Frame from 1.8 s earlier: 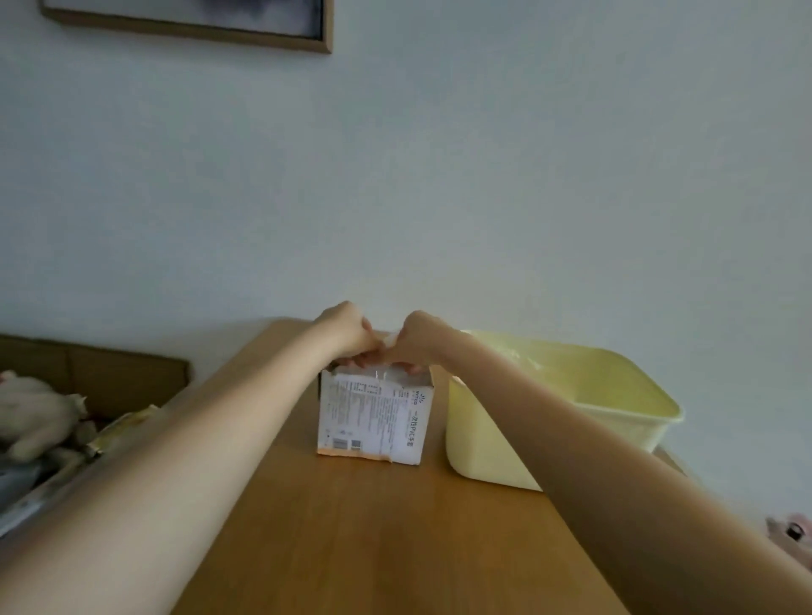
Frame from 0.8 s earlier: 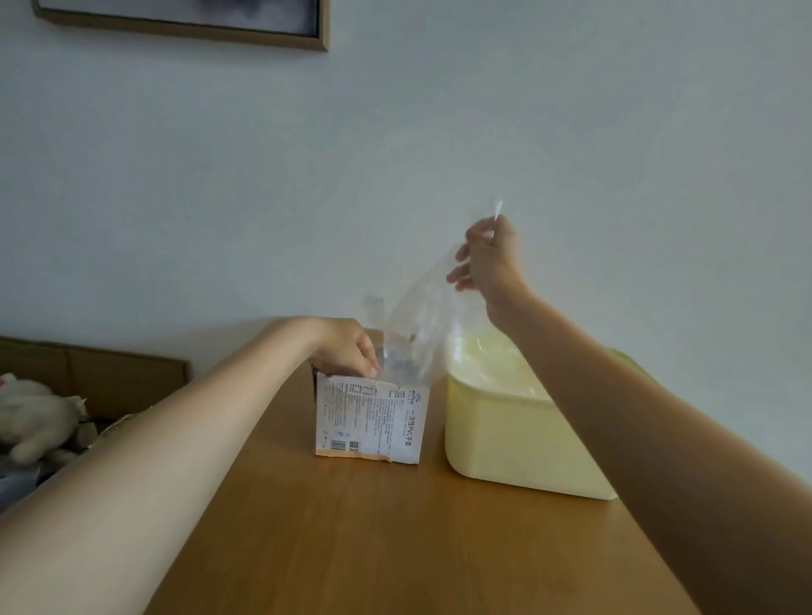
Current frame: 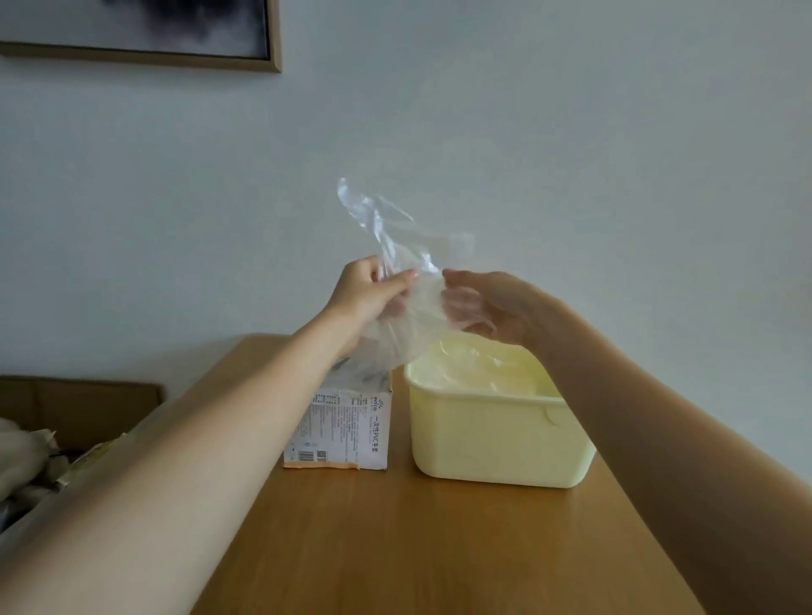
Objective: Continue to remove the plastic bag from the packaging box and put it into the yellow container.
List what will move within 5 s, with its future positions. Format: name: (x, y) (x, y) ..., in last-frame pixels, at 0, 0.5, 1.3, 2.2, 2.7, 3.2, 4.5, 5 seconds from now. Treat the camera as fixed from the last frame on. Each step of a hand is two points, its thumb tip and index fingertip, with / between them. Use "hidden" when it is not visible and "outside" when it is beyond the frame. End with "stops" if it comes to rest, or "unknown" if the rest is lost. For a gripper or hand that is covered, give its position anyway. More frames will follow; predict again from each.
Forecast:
white cardboard box: (343, 425) (343, 425) (343, 425) (343, 425) (327, 421) (340, 404) stops
clear plastic glove: (409, 285) (455, 321) (482, 370) hidden hidden hidden hidden hidden
clear plastic glove: hidden hidden hidden (336, 365) (347, 363) (376, 317) (485, 332) (502, 374)
left hand: (415, 268)/(398, 282) (366, 271)/(355, 281) (450, 390)/(450, 384) (338, 348)/(347, 339) (330, 384)/(325, 382) (348, 255)/(356, 257) (438, 277)/(428, 274) (471, 400)/(478, 382)
right hand: (437, 282)/(438, 289) (542, 334)/(536, 337) (502, 395)/(505, 381) (348, 351)/(360, 359) (344, 333)/(344, 338) (395, 264)/(400, 269) (562, 340)/(547, 351) (520, 331)/(519, 316)

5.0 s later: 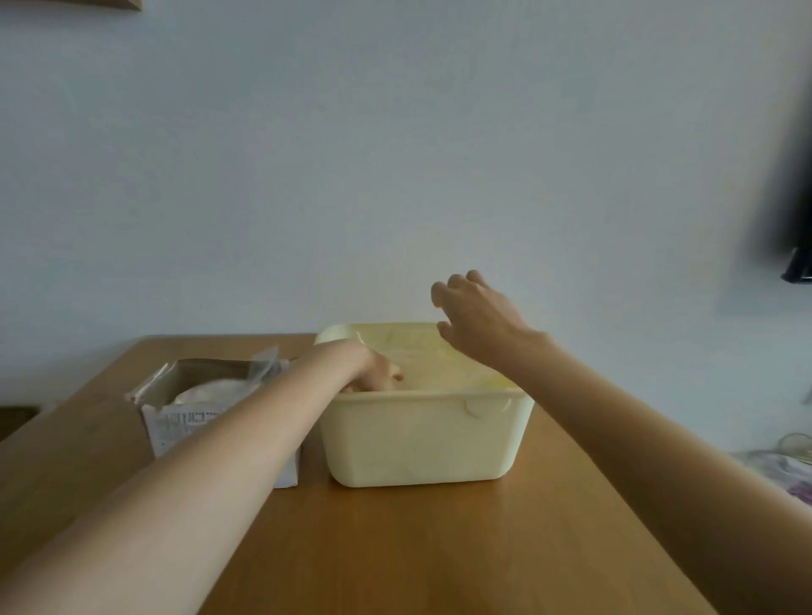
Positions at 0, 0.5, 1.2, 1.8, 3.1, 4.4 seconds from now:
white cardboard box: (203, 408) (203, 408) (203, 408) (213, 445) (261, 437) (261, 437)
clear plastic glove: (425, 363) (408, 370) hidden hidden hidden hidden
clear plastic glove: hidden hidden hidden (225, 368) (324, 284) (402, 354)
left hand: (391, 395)/(401, 373) (383, 391)/(383, 390) (221, 374)/(229, 380) (215, 378)/(202, 385) (337, 257)/(351, 273) (402, 317)/(412, 294)
right hand: (439, 315)/(438, 298) (445, 394)/(445, 388) (235, 364)/(267, 361) (234, 310)/(242, 338) (303, 228)/(304, 251) (437, 339)/(441, 342)

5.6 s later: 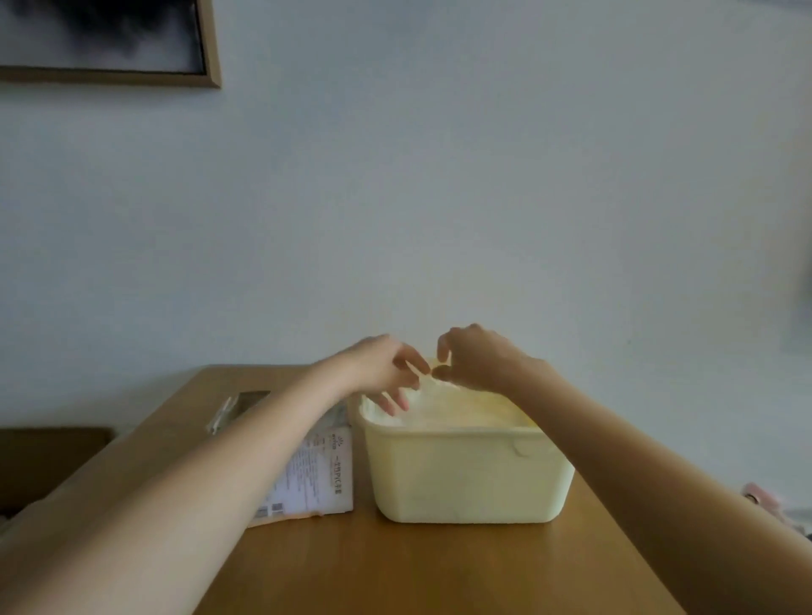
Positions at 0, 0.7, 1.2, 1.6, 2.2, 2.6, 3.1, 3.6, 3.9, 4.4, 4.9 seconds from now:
white cardboard box: (311, 469) (311, 469) (292, 471) (284, 468) (284, 468) (284, 468) (284, 468) (284, 468) (284, 468) (253, 490) (261, 484)
clear plastic glove: hidden (275, 411) (300, 383) (328, 366) (407, 350) (441, 374) (458, 400) (454, 408) (416, 408) hidden hidden
left hand: (416, 377)/(429, 373) (280, 394)/(272, 391) (293, 427)/(291, 418) (307, 318)/(314, 326) (378, 319)/(358, 329) (343, 291)/(335, 303) (424, 436)/(421, 430) (421, 430)/(414, 425) (411, 386)/(424, 389) (276, 439)/(299, 422) (296, 430)/(283, 416)
right hand: (429, 370)/(441, 358) (261, 412)/(279, 414) (313, 344)/(310, 350) (340, 294)/(344, 304) (428, 296)/(437, 308) (502, 351)/(508, 361) (521, 355)/(519, 345) (490, 433)/(497, 430) (446, 418)/(457, 404) (307, 431)/(302, 423) (294, 415)/(296, 407)

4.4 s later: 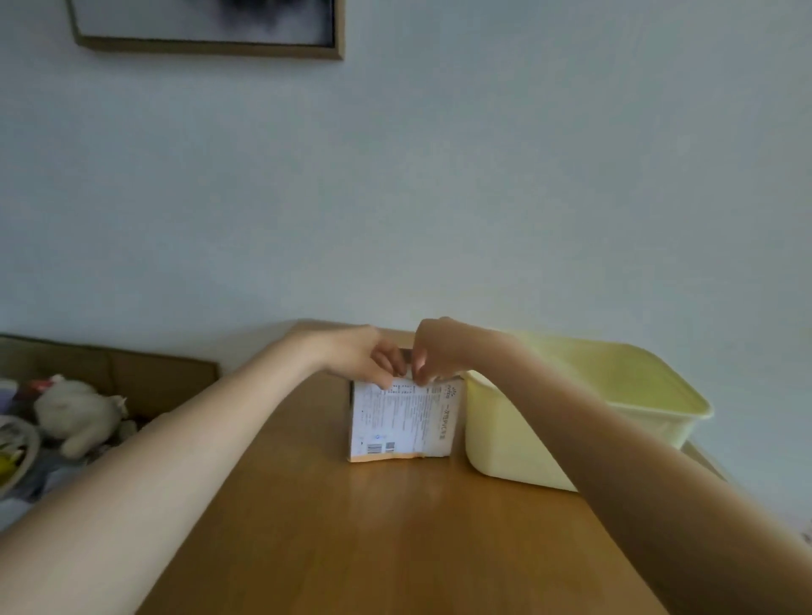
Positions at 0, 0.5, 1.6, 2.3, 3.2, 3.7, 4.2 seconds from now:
clear plastic glove: hidden (414, 366) (414, 351) (385, 317) (474, 269) (544, 319) (553, 329)
left hand: (394, 384)/(410, 373) (409, 379)/(402, 365) (411, 327)/(404, 323) (379, 231)/(371, 238) (418, 261)/(408, 263) (518, 307)/(511, 314) (509, 249)/(506, 239)
right hand: (418, 381)/(410, 375) (411, 365)/(417, 358) (438, 320)/(424, 316) (395, 406)/(393, 394) (523, 255)/(515, 268) (553, 240)/(550, 237) (634, 325)/(626, 329)

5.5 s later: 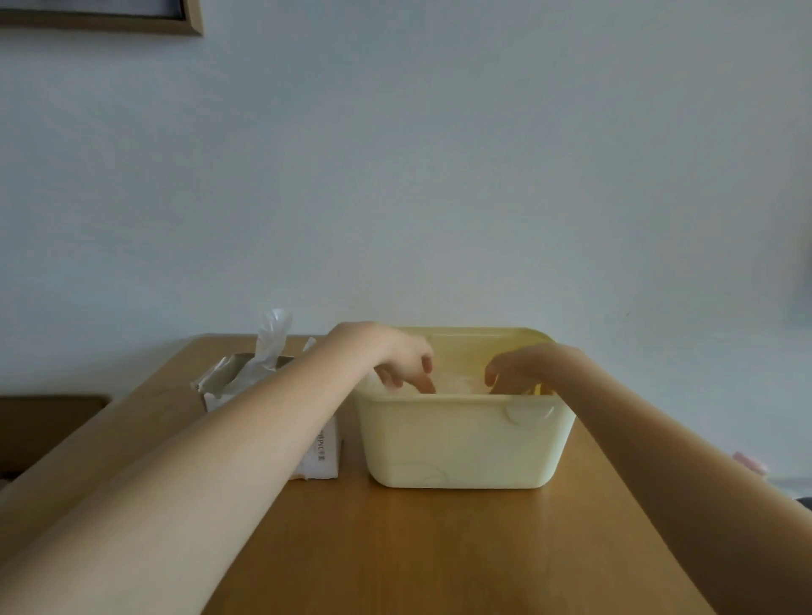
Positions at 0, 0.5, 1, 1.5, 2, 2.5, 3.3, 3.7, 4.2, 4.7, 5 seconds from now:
white cardboard box: (247, 399) (247, 399) (247, 399) (241, 443) (261, 436) stops
clear plastic glove: (266, 349) (267, 371) (285, 367) (291, 324) (322, 333) (383, 353) (397, 308) (460, 363) (444, 374) (426, 380) hidden
left hand: (433, 389)/(427, 371) (281, 343)/(285, 351) (272, 376)/(260, 371) (251, 392)/(254, 398) (326, 223)/(329, 232) (383, 294)/(378, 282) (337, 279)/(326, 274) (436, 339)/(440, 304) (406, 392)/(406, 386) (391, 348)/(402, 340) (284, 362)/(290, 352)
right hand: (482, 400)/(489, 386) (262, 377)/(270, 367) (269, 352)/(276, 351) (329, 260)/(331, 252) (319, 236)/(332, 238) (383, 289)/(408, 283) (451, 239)/(457, 240) (528, 333)/(520, 334) (468, 402)/(460, 371) (421, 365)/(432, 344) (296, 357)/(321, 369)

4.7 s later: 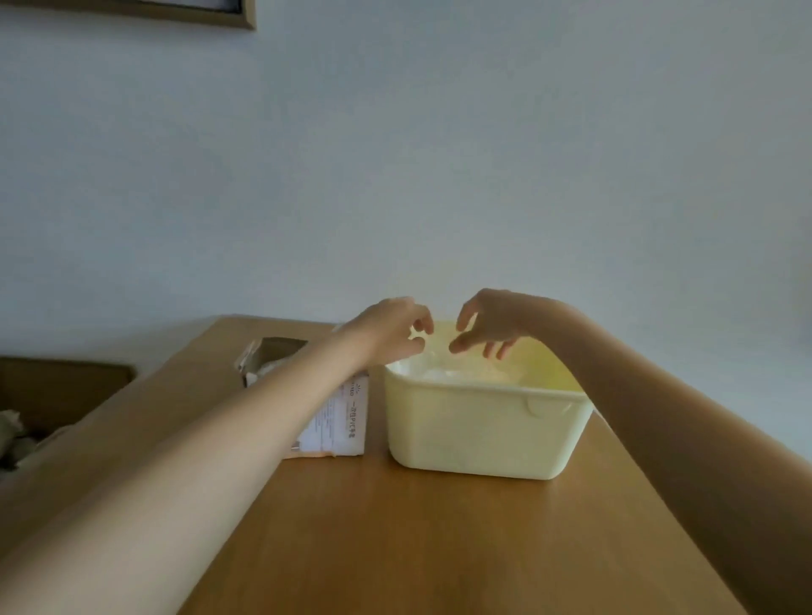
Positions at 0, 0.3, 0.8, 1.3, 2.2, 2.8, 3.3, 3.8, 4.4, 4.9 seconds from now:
white cardboard box: (327, 416) (327, 416) (327, 416) (310, 411) stops
clear plastic glove: hidden (327, 358) (326, 344) (292, 332) (285, 320) (284, 328) (280, 267) (309, 290) (397, 241) (385, 293)
left hand: (420, 337)/(430, 331) (321, 342)/(325, 334) (331, 345)/(328, 330) (306, 279)/(303, 289) (284, 279)/(274, 287) (272, 335)/(275, 326) (246, 239)/(258, 232) (286, 269)/(276, 280) (304, 345)/(312, 349) (339, 361)/(314, 360)
right hand: (448, 355)/(458, 337) (333, 339)/(355, 352) (316, 329)/(320, 335) (278, 307)/(310, 344) (285, 310)/(297, 319) (288, 325)/(303, 313) (304, 368)/(310, 379) (319, 259)/(311, 285) (419, 237)/(394, 246) (398, 271)/(375, 272)

